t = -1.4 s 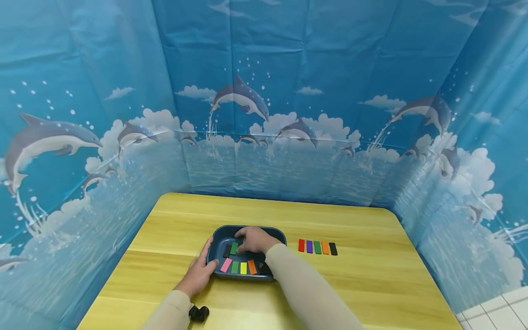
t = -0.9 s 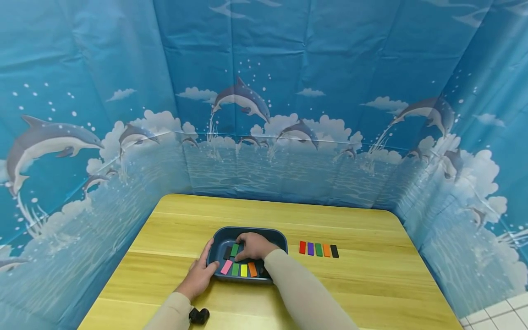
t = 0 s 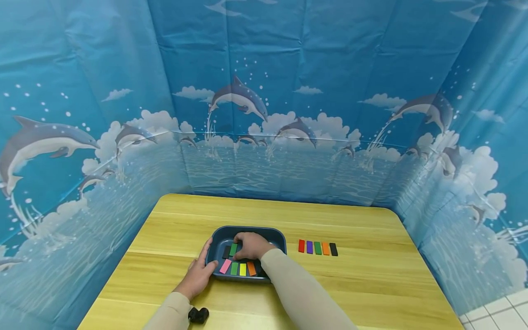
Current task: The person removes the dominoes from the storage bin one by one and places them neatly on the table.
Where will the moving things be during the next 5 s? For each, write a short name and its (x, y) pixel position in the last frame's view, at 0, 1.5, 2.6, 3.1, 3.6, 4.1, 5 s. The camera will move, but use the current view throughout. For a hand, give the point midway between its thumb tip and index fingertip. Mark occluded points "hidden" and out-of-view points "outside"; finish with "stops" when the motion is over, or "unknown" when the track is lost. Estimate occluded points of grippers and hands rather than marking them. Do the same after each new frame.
green domino: (233, 249) (295, 240) (301, 262) stops
right hand: (241, 251) (303, 239) (310, 264) (310, 264) (310, 264) (307, 250) (239, 230)

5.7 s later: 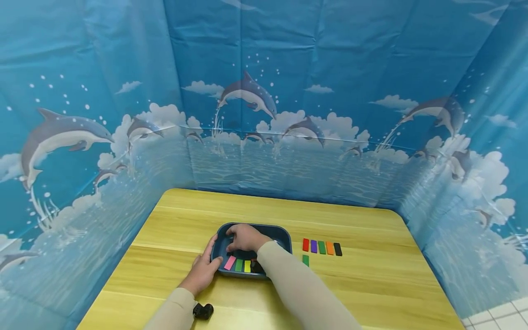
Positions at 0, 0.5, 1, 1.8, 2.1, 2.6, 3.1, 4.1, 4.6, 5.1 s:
black domino: (232, 246) (232, 245) (233, 245) (245, 228) (284, 228) (317, 259) stops
right hand: (235, 242) (237, 245) (239, 246) (253, 229) (290, 230) (325, 259) (323, 264) (320, 256) (276, 243) (264, 257)

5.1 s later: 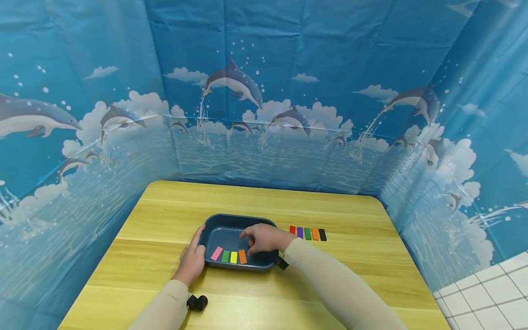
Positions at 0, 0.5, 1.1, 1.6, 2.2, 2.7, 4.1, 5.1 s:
orange domino: (243, 257) (243, 257) (241, 258) (238, 250) (237, 240) (275, 219) (309, 250) (310, 250)
right hand: (252, 246) (247, 232) (246, 252) (244, 249) (246, 242) (282, 222) (317, 253) (312, 241)

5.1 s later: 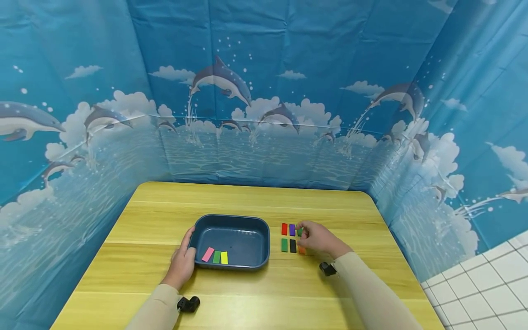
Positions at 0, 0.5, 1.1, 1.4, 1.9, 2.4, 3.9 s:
yellow domino: (224, 258) (224, 258) (224, 258) (223, 258) (222, 251) (224, 246) (306, 230)
right hand: (304, 237) (251, 222) (229, 246) (228, 250) (229, 248) (231, 248) (313, 231)

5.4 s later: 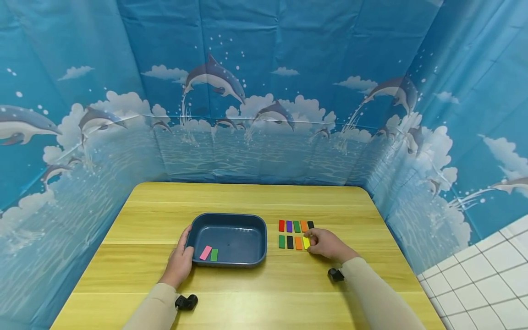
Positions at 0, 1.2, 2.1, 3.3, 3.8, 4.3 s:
green domino: (214, 255) (214, 255) (213, 255) (217, 241) (248, 219) (307, 230)
right hand: (314, 243) (230, 226) (218, 245) (224, 242) (256, 218) (315, 230)

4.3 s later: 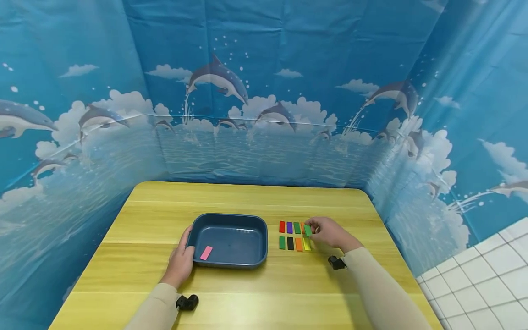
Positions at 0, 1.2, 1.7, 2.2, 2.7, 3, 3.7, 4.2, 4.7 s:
green domino: (308, 231) (314, 244) stops
pink domino: (206, 253) (206, 253) (206, 253) (206, 253) (206, 253) (206, 253) (206, 252) (207, 245) (209, 243)
right hand: (316, 231) (323, 247) (323, 246) (302, 225) (230, 224) (216, 237) (217, 247) (217, 241) (213, 243)

